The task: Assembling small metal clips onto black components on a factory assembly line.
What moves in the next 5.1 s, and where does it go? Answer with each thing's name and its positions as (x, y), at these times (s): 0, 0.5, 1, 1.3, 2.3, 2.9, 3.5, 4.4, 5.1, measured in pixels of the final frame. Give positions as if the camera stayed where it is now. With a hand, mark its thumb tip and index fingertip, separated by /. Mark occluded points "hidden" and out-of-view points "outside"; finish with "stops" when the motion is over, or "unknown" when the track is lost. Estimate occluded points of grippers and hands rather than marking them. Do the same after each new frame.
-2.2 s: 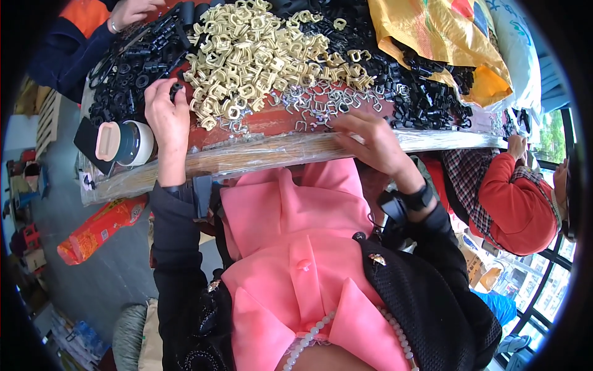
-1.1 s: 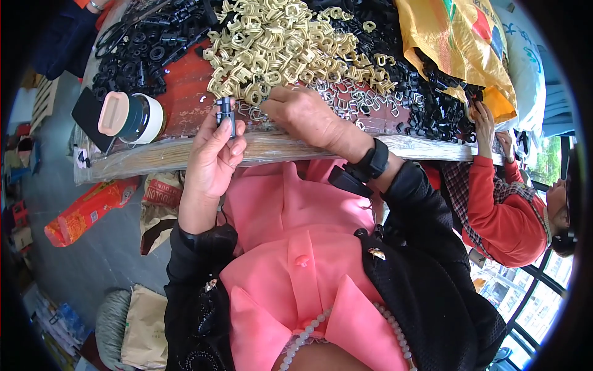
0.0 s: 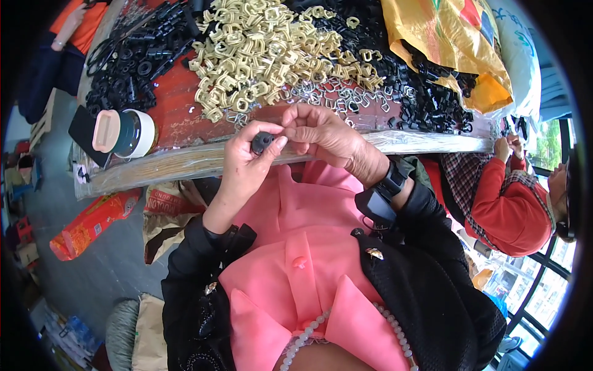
black plastic cylindrical component: (262, 142) (263, 135) (279, 136) (297, 140) (298, 133) (297, 128) (297, 126) (311, 143) (299, 135)
left hand: (285, 141)/(280, 134) (283, 136)/(283, 139) (289, 140)/(297, 138) (283, 140)/(301, 133) (286, 136)/(300, 133) (284, 133)/(295, 132) (282, 130)/(297, 126) (294, 144)/(314, 137) (279, 136)/(300, 134)
right hand: (289, 130)/(287, 127) (295, 142)/(296, 135) (307, 151)/(307, 140) (312, 154)/(311, 144) (357, 102)/(356, 95) (344, 97)/(342, 97) (309, 124)/(302, 121) (309, 128)/(299, 130) (317, 149)/(316, 137)

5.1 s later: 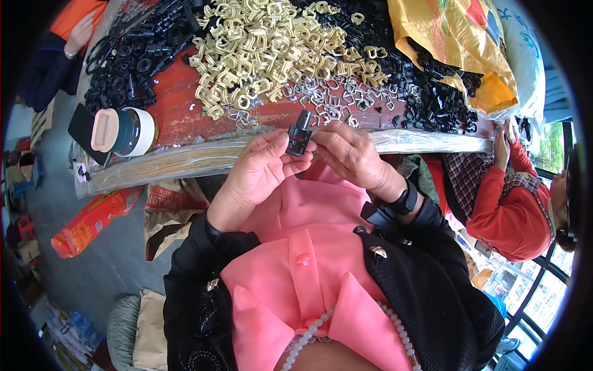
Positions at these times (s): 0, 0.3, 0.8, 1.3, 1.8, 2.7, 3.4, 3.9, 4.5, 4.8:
small silver metal clip: hidden (320, 131) (309, 141) (314, 145) (311, 143) (306, 139) (303, 134) (303, 134) hidden hidden
beige plastic clip: hidden hidden hidden hidden hidden (365, 93) (345, 104) (343, 91) (318, 134) (312, 136)
left hand: (279, 136)/(301, 133) (281, 134)/(296, 125) (291, 142)/(305, 131) (296, 143)/(310, 136) (301, 147)/(312, 139) (297, 143)/(307, 133) stops
right hand: (318, 148)/(317, 137) (328, 136)/(327, 135) (320, 143)/(320, 143) (321, 149)/(325, 143) (318, 153)/(321, 146) (378, 99)/(379, 88) (353, 111)/(352, 101) (350, 104)/(347, 93) (326, 124)/(319, 132) (318, 128)/(317, 131)

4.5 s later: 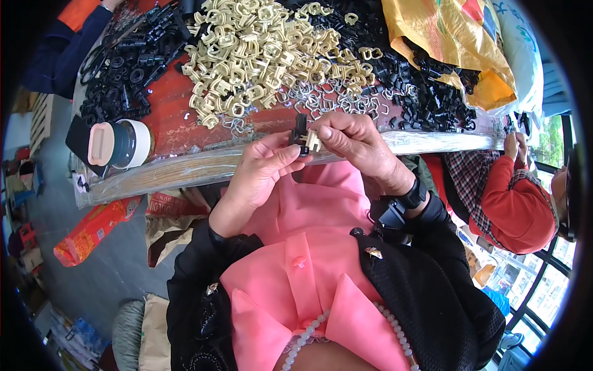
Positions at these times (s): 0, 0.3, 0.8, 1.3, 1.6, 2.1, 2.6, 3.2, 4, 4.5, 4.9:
black plastic cylindrical component: (299, 134) (300, 132) (301, 131) (299, 136) (300, 134) (302, 129) (305, 133) (303, 151) (299, 143) (302, 161) (298, 157)
beige plastic clip: (313, 140) (307, 142) (302, 141) (299, 143) (299, 141) (304, 139) (298, 142) (298, 146) (298, 152) (301, 162) (299, 156)
small black plastic button: hidden hidden hidden hidden (370, 89) (318, 130) hidden hidden hidden hidden hidden
black tube handle with strap: hidden hidden hidden hidden hidden hidden hidden outside (400, 58) (342, 158) (334, 156)
left hand: (291, 147)/(300, 133) (292, 147)/(301, 134) (292, 144)/(302, 137) (288, 141)/(299, 140) (290, 139)/(300, 137) (293, 139)/(301, 131) (294, 143)/(307, 141) (295, 154)/(303, 160) (293, 150)/(298, 140) (309, 168)/(312, 152) (305, 163)/(307, 149)
right hand: (320, 130)/(313, 138) (313, 134)/(312, 136) (310, 135)/(312, 136) (386, 112)/(388, 103) (370, 92)/(370, 83) (325, 134)/(321, 121) (301, 159)/(303, 137) (375, 8)/outside (418, 61)/(387, 50) (351, 136)/(339, 161) (340, 132)/(330, 152)

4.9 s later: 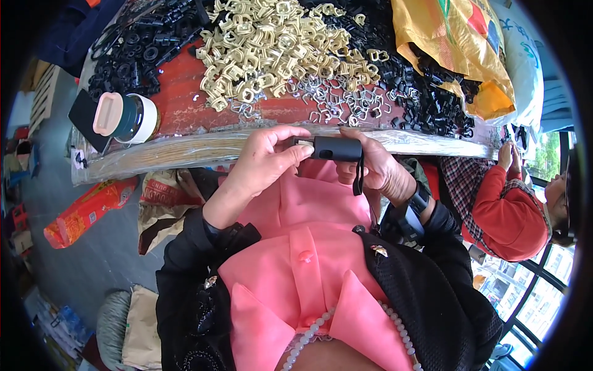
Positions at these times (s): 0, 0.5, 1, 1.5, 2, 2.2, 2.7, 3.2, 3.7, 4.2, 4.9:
black plastic cylindrical component: (304, 145) (296, 139) (292, 140) hidden hidden hidden hidden hidden hidden hidden hidden
black plastic cylindrical component: hidden hidden hidden hidden hidden hidden hidden (190, 61) (221, 87) (266, 111) (267, 114)
black tube handle with strap: (337, 148) (329, 145) (326, 143) (335, 160) (336, 154) (341, 156) hidden hidden hidden hidden hidden
yellow woven sack: (456, 48) (456, 48) (456, 48) (456, 48) (456, 48) (456, 48) (456, 48) (456, 48) (456, 48) (456, 48) (464, 35)
left hand: (311, 151)/(313, 138) (303, 140)/(304, 130) (304, 139)/(307, 130) (312, 142)/(314, 123) (311, 155)/(316, 126) (314, 159)/(317, 126) (222, 76)/(202, 56) (195, 60)/(178, 52) (214, 67)/(219, 64) (243, 108)/(252, 102) (245, 109)/(260, 100)
right hand: (345, 126)/(334, 144) (338, 128)/(329, 147) (342, 126)/(328, 141) (356, 182)/(306, 120) (333, 176)/(313, 132) (343, 172)/(324, 138) (411, 213)/(416, 199) (395, 190)/(392, 164) (344, 115)/(341, 104) (358, 87)/(357, 75) (423, 38)/(427, 37)

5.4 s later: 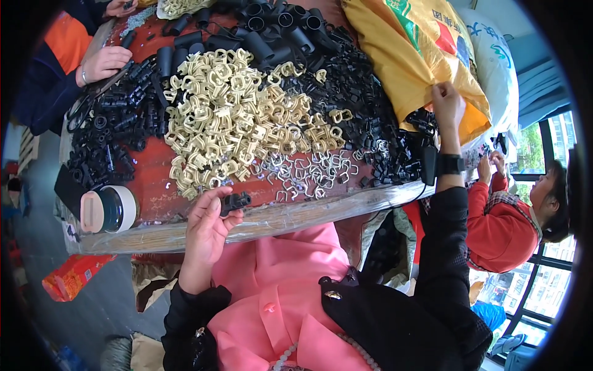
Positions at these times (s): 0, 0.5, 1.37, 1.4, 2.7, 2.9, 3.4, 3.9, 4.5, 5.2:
black plastic cylindrical component: (234, 202) (230, 207) (227, 206) (226, 206) (230, 202) (229, 203) (235, 211) (233, 203) (222, 196) (201, 225)
yellow woven sack: (422, 60) (415, 57) (423, 60) (423, 62) (417, 46) stops
left hand: (213, 200)/(226, 188) (212, 206)/(223, 189) (209, 204)/(219, 187) (209, 205)/(219, 188) (211, 204)/(221, 184) (212, 203)/(224, 186) (216, 211)/(229, 191) (215, 204)/(227, 185) (202, 205)/(215, 190) (190, 235)/(199, 223)
right hand: (435, 85)/(439, 87) (339, 59)/(335, 57) (336, 28)/(339, 18) (334, 29)/(337, 19) (343, 71)/(342, 67) (330, 34)/(330, 30) (290, 12)/(289, 16) (273, 39)/(265, 22) (316, 181)/(311, 166) (241, 188)/(238, 182)

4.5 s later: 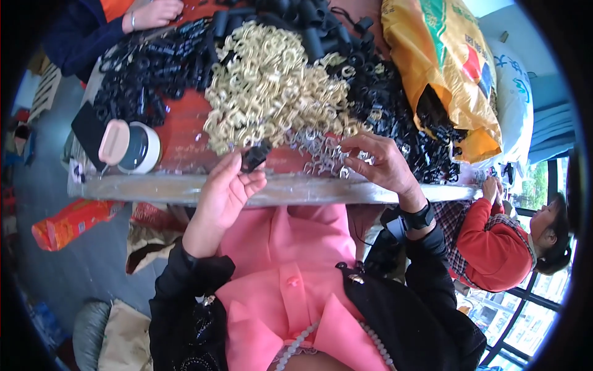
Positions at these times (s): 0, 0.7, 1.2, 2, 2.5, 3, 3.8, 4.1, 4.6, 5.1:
black plastic cylindrical component: (255, 156) (227, 180) (228, 179) (265, 175) (273, 172) (283, 174) (300, 187) (304, 186) (298, 181) (302, 179)
small silver metal clip: hidden hidden hidden hidden hidden hidden hidden hidden (343, 153) (320, 175)
left hand: (233, 159)/(249, 149) (214, 188)/(225, 178) (215, 190)/(225, 178) (285, 183)/(283, 176) (300, 178)/(296, 179) (295, 182)/(297, 173) (290, 190)/(304, 184) (289, 185)/(303, 181) (286, 180)/(300, 181) (288, 182)/(304, 172)
right hand: (347, 159)/(345, 144) (273, 153)/(271, 147) (281, 149)/(283, 146) (295, 175)/(291, 162) (304, 176)/(298, 171) (305, 184)/(302, 188) (304, 201)/(304, 195) (316, 192)/(317, 184) (348, 153)/(351, 149) (331, 173)/(330, 180)

